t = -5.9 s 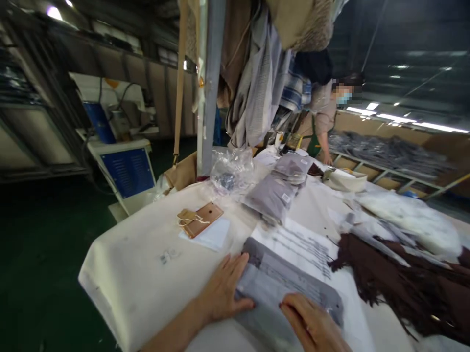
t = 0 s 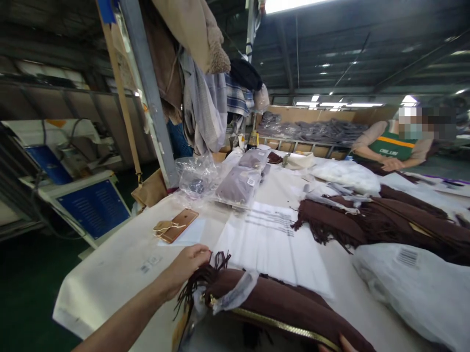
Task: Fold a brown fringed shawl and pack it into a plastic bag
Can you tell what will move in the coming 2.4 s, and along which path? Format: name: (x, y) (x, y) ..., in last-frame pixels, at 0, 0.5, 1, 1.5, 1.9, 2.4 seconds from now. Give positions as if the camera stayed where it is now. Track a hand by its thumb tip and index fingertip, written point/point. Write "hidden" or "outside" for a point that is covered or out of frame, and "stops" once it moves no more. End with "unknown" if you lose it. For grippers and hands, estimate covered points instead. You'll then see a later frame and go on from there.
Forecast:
brown fringed shawl: (268, 315) (274, 317) (285, 299) (286, 303) (286, 298) (277, 294)
left hand: (212, 255)/(213, 254) (219, 294)/(241, 275) (234, 258)/(237, 263) (244, 258)/(249, 245) (239, 254)/(241, 246) (224, 247)/(227, 241)

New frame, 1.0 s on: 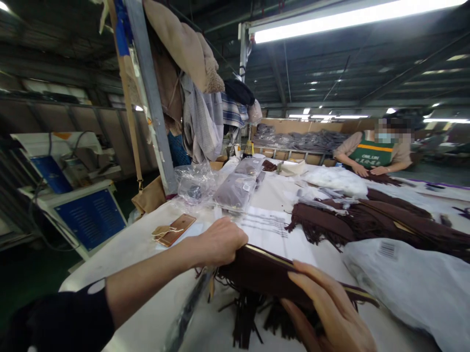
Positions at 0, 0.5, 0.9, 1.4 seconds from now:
left hand: (229, 252)/(232, 257) (237, 249)/(242, 238) (234, 247)/(235, 240) (220, 241)/(223, 236)

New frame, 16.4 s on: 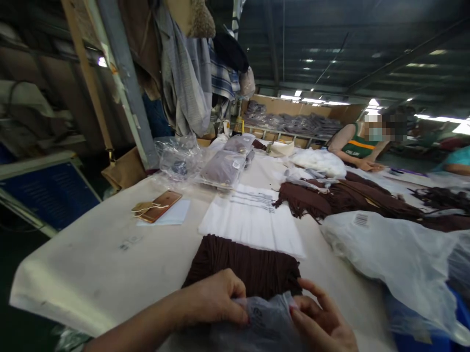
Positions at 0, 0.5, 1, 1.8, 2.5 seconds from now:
brown fringed shawl: (246, 274) (246, 274) (246, 274) (243, 290) (251, 276)
small gray plastic packet: (263, 321) (244, 272) (248, 273) (243, 265) (245, 260)
left hand: (244, 323)/(240, 317) (218, 254)/(224, 247) (239, 275)/(247, 265) outside/(115, 323) (238, 273)/(241, 266)
right hand: (293, 302)/(295, 281) (271, 268)/(278, 256) (264, 274)/(260, 259) (248, 276)/(247, 261) (256, 278)/(254, 256)

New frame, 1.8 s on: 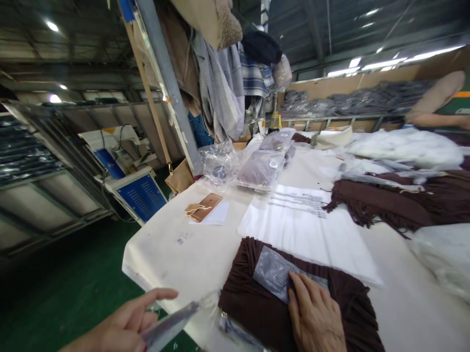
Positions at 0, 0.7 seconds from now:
brown fringed shawl: (286, 308) (296, 293)
left hand: (145, 341)/(175, 303) (280, 285)/(285, 278)
right hand: (293, 292)/(292, 274) (303, 297)/(300, 271)

